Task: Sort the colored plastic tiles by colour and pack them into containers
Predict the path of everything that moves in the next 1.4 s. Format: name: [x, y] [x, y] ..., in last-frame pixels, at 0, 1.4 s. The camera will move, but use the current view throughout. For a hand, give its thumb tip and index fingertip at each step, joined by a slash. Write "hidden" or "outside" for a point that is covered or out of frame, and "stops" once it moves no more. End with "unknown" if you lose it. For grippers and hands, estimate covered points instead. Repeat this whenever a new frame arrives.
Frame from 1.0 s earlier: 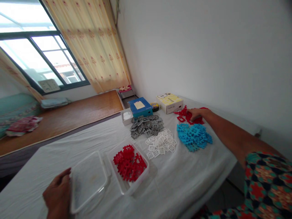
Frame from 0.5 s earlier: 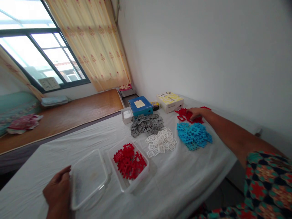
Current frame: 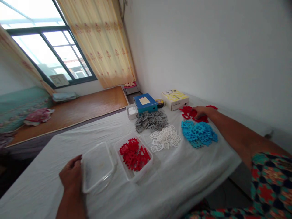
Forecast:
bunch of red tiles: [193, 114] [166, 116]
right hand: [197, 118]/[191, 112] [164, 119]/[159, 113]

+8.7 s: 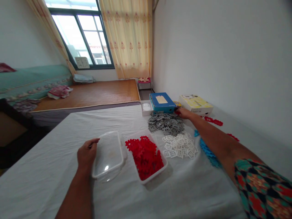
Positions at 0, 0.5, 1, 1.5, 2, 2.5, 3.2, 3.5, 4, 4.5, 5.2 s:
bunch of red tiles: [214, 122] [214, 122] [214, 122] [214, 122] [225, 127] [213, 131] [203, 120] [202, 119] [214, 126] [211, 123] [209, 119]
left hand: [95, 143]/[98, 139] [95, 143]/[99, 139] [98, 141]/[102, 136] [130, 144]/[134, 142] [124, 139]/[127, 136] [120, 141]/[123, 138] stops
right hand: [178, 116]/[175, 113] [181, 113]/[181, 112] [145, 156]/[136, 145] [200, 133]/[194, 127] [224, 127]/[222, 126] [214, 133]/[209, 130] [200, 119]/[198, 116] [202, 123]/[200, 121] [217, 130]/[213, 129] unknown

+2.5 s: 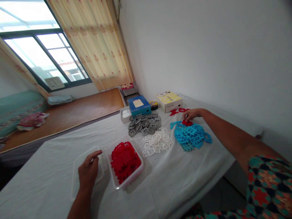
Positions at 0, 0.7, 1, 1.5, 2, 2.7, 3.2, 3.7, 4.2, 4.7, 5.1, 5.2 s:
bunch of red tiles: [187, 120] [178, 113] [178, 112] [186, 116] [185, 114] [183, 111] [138, 136] [128, 158] hidden hidden hidden hidden
small red tile piece: hidden hidden hidden [175, 115] [175, 115] [175, 115] [175, 115] [175, 115] [175, 115] [173, 115] [149, 128] [130, 152]
left hand: [97, 158]/[100, 153] [98, 159]/[101, 155] [97, 160]/[100, 156] [97, 160]/[100, 155] [96, 160]/[100, 156] [95, 160]/[99, 155] [107, 154]/[113, 148] [117, 161]/[121, 157] [115, 165]/[117, 174] [108, 160]/[112, 161] [118, 166]/[120, 173] [110, 162]/[114, 169]
right hand: [186, 123]/[183, 121] [175, 112]/[173, 110] [177, 116]/[176, 114] [186, 120]/[185, 119] unknown

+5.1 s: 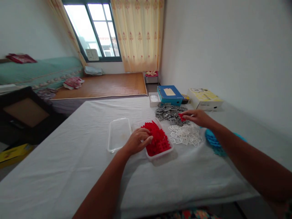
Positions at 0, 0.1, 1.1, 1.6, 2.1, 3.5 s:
clear plastic lid: [120, 134] [120, 134] [121, 134] [119, 135] [122, 145] [154, 138]
small red tile piece: [182, 117] [163, 131] hidden hidden hidden hidden
left hand: [151, 139]/[150, 145] [146, 133]/[146, 140] [116, 133]/[109, 128] [123, 126]/[118, 121] [116, 132]/[110, 132] [147, 129]/[142, 123]
right hand: [184, 117]/[181, 116] [167, 129]/[164, 128] [163, 161]/[157, 159] [170, 180]/[162, 178] [157, 190]/[148, 187] [166, 146]/[168, 134]

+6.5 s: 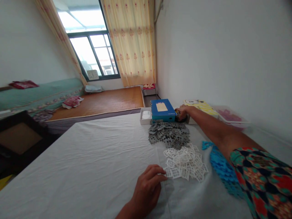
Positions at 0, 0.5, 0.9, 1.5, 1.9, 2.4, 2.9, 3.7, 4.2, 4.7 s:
round tin with yellow lid: [180, 116] [169, 118] [138, 152] stops
small white box: [146, 116] [146, 116] [146, 116] [146, 116] [146, 116] [146, 116] [146, 116] [138, 118] outside [140, 178]
white plastic insert tray: [146, 114] [146, 114] [146, 114] [146, 114] [146, 114] [146, 114] [146, 114] [153, 146] [168, 213] [141, 169]
left hand: [158, 181]/[168, 182] [159, 184]/[170, 187] [161, 187]/[171, 191] [162, 189]/[171, 193] [162, 191]/[171, 194] [162, 194]/[169, 195] [164, 196]/[170, 196] [164, 196]/[171, 195] [138, 197]/[147, 194] [120, 170]/[125, 163]
right hand: [174, 115]/[176, 111] [175, 127]/[166, 111] [145, 163]/[131, 143] unknown

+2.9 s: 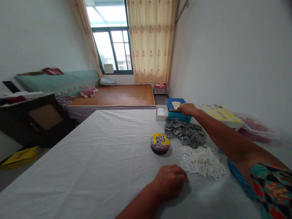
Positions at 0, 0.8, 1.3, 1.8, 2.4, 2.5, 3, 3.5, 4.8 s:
small white box: [162, 113] [155, 113] [194, 210] [160, 164] [156, 160] [156, 162] [159, 164] [151, 168] [151, 168]
white plastic insert tray: [162, 111] [172, 140] [191, 196] [159, 158] [153, 155] [154, 158] [190, 155] [186, 193] [186, 192]
left hand: [181, 184]/[187, 185] [181, 184]/[188, 184] [158, 179]/[166, 179] [142, 154]/[145, 149] [142, 145]/[144, 144] [142, 146]/[144, 145] [145, 148]/[145, 144] [140, 145]/[142, 141] [141, 146]/[143, 141]
right hand: [181, 111]/[177, 111] [159, 114]/[159, 113] outside [171, 193]/[167, 190] [151, 171]/[150, 154] [153, 178]/[149, 159] [190, 166]/[187, 153] [197, 207]/[192, 186] unknown

